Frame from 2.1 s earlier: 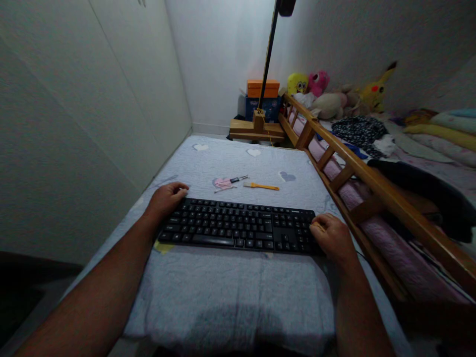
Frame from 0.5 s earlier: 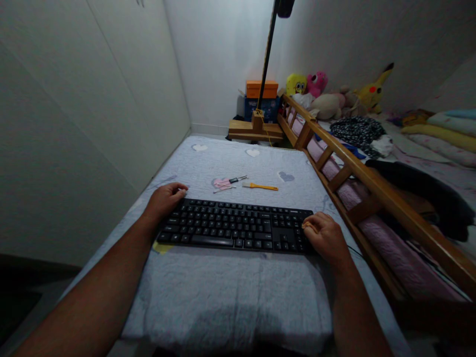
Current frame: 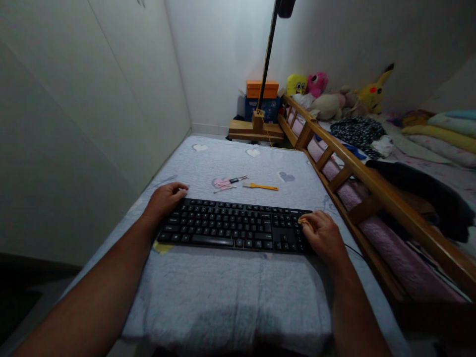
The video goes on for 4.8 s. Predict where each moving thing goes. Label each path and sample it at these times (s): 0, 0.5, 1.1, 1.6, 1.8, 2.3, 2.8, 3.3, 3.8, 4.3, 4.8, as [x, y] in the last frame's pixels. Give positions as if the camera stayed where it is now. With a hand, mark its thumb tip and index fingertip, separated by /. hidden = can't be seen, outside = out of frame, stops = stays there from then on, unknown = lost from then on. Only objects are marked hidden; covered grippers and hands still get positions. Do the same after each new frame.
small yellow-orange cleaning wad: [301, 221] [301, 225] [300, 222] [300, 223] [299, 223] [300, 223] [300, 223] [299, 223] [300, 225] [302, 229] [302, 233]
right hand: [305, 223]/[299, 223] [304, 226]/[300, 228] [303, 224]/[298, 224] [303, 225]/[298, 226] [303, 224]/[298, 225] [303, 224]/[298, 226] [302, 224]/[298, 225] [303, 225]/[298, 226] [304, 226]/[299, 227] [305, 230]/[300, 233] [306, 235]/[301, 238]

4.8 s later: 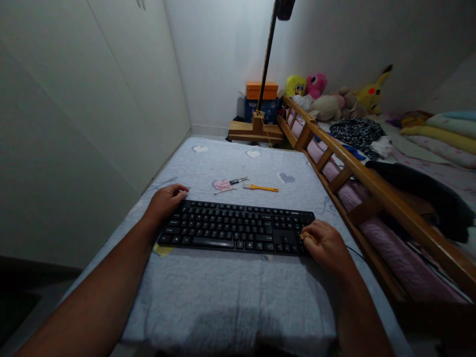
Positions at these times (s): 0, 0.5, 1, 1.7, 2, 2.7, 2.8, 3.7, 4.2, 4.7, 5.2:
small yellow-orange cleaning wad: [303, 235] [307, 247] [297, 219] [302, 241] [303, 247] [322, 245] [316, 232] [308, 238] [315, 251] [309, 218] [317, 240]
right hand: [307, 237]/[302, 239] [311, 247]/[305, 252] [300, 220]/[294, 220] [304, 241]/[299, 244] [306, 248]/[299, 251] [323, 244]/[318, 248] [318, 232]/[312, 234] [310, 238]/[304, 240] [316, 250]/[312, 255] [311, 219]/[305, 221] [318, 241]/[312, 242]

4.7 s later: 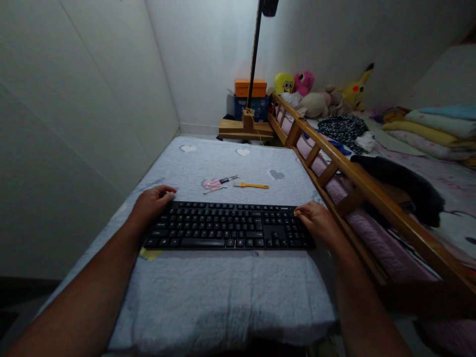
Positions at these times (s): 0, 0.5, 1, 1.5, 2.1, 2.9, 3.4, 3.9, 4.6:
small yellow-orange cleaning wad: [297, 212] [304, 233] [311, 241] [304, 215] [312, 240] [283, 224] [253, 205] [253, 205] [242, 205]
right hand: [299, 213]/[294, 215] [305, 234]/[300, 236] [310, 241]/[306, 246] [305, 216]/[301, 216] [314, 241]/[308, 243] [284, 224]/[280, 229] [255, 205]/[250, 207] [255, 206]/[250, 208] [243, 205]/[240, 208]

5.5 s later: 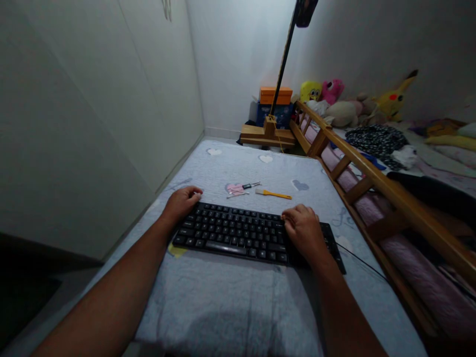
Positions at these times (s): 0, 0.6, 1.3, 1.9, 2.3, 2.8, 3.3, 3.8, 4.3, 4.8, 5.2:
small yellow-orange cleaning wad: [283, 217] [256, 219] [272, 223] [282, 226] [286, 224] [264, 223] [256, 225] [263, 226] [258, 226] [270, 229] [281, 232]
right hand: [287, 218]/[281, 218] [257, 222]/[253, 223] [276, 225]/[270, 226] [287, 228]/[280, 227] [291, 226]/[285, 226] [266, 226]/[261, 225] [259, 226]/[253, 227] [267, 228]/[261, 229] [260, 227]/[256, 228] [274, 230]/[267, 231] [285, 231]/[279, 233]

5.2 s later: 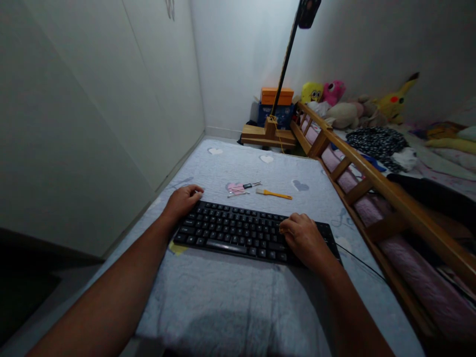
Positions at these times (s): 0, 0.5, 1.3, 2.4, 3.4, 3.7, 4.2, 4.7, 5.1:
small yellow-orange cleaning wad: [282, 231] [273, 227] [287, 232] [264, 229] [260, 229] [260, 230] [256, 231] [261, 233] [262, 234]
right hand: [286, 231]/[279, 233] [277, 229]/[271, 230] [292, 234]/[285, 235] [266, 230]/[261, 231] [263, 228]/[257, 230] [263, 230]/[258, 231] [259, 232]/[253, 234] [263, 234]/[258, 236] [266, 235]/[260, 236]

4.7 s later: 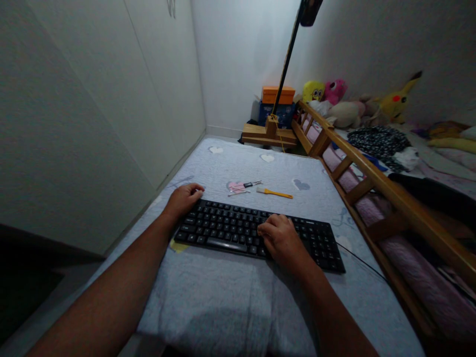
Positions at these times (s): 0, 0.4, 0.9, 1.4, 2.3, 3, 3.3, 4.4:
small yellow-orange cleaning wad: [260, 232] [262, 233] [264, 233] [265, 233] [265, 234] [270, 234] [274, 235] [261, 234]
right hand: [263, 233]/[257, 234] [266, 234]/[260, 235] [269, 235]/[262, 236] [269, 235]/[263, 237] [269, 235]/[263, 237] [273, 234]/[267, 237] [279, 236]/[272, 239] [264, 235]/[258, 236]

